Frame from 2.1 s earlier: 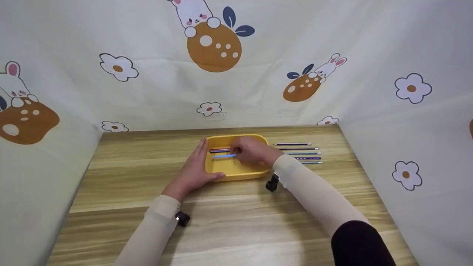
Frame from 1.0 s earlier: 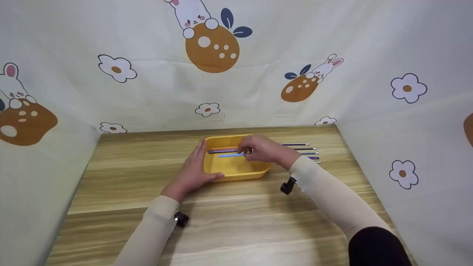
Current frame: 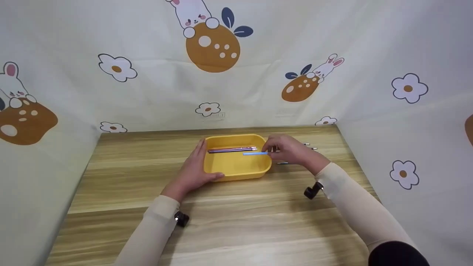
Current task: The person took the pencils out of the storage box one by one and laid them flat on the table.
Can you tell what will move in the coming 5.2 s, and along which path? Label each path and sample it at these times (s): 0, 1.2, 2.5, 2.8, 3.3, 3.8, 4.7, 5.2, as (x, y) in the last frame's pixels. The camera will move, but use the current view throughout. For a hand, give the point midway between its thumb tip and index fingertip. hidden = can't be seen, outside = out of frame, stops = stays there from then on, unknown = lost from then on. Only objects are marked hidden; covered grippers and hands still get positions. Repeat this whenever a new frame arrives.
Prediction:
light blue pencil: (268, 153) (296, 155) (300, 164) stops
right hand: (263, 157) (291, 158) (297, 165) (295, 168) (294, 169) (295, 169) (292, 168) (281, 157)

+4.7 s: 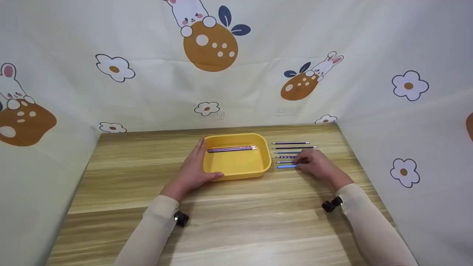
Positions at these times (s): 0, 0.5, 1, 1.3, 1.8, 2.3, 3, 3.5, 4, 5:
right hand: (292, 167) (281, 156) (260, 147) (246, 147) (234, 148) (227, 153) (226, 155) (226, 157) (227, 159) (227, 162)

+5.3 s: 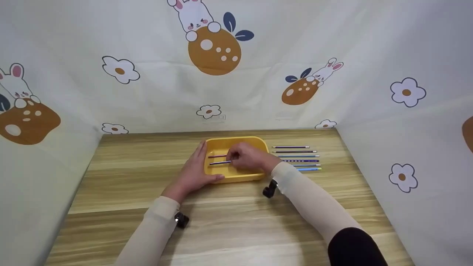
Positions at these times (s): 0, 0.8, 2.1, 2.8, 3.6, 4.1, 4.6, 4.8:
dark blue striped pencil: (234, 161) (243, 160) (270, 162) (287, 164) (299, 166) (300, 167) stops
right hand: (228, 165) (236, 163) (264, 166) (281, 167) (292, 169) (296, 169) (297, 171) (297, 173)

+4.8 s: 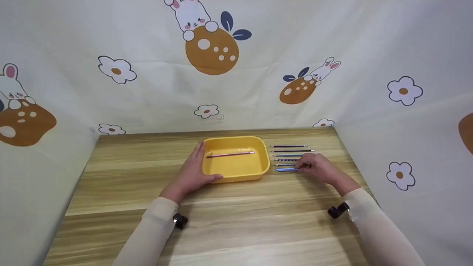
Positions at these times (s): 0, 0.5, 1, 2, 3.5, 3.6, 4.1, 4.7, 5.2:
right hand: (295, 172) (293, 174) (293, 175) (292, 176) (250, 156) (245, 155) (232, 155) (227, 155) (225, 158)

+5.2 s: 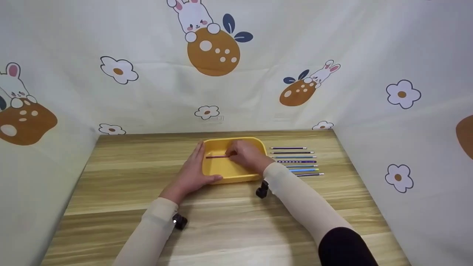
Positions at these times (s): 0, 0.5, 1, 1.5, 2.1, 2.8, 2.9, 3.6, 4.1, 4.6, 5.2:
red striped pencil: (230, 157) (229, 158) (230, 159) (229, 159) (231, 157) (238, 156) (240, 156) (249, 161) (257, 165) (266, 167) (279, 168)
right hand: (225, 159) (224, 161) (224, 162) (225, 162) (227, 160) (236, 159) (237, 160) (245, 164) (254, 167) (261, 171) (275, 171)

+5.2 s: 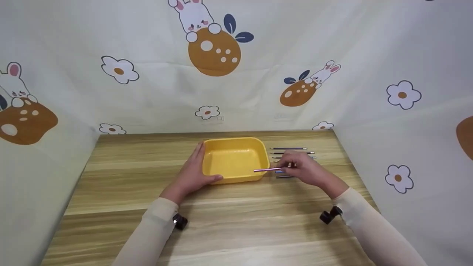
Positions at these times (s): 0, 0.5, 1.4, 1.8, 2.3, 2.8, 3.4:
red striped pencil: (279, 168) (289, 170) (300, 172) (301, 175) (301, 178) stops
right hand: (276, 171) (285, 172) (298, 174) (298, 176) (298, 180) stops

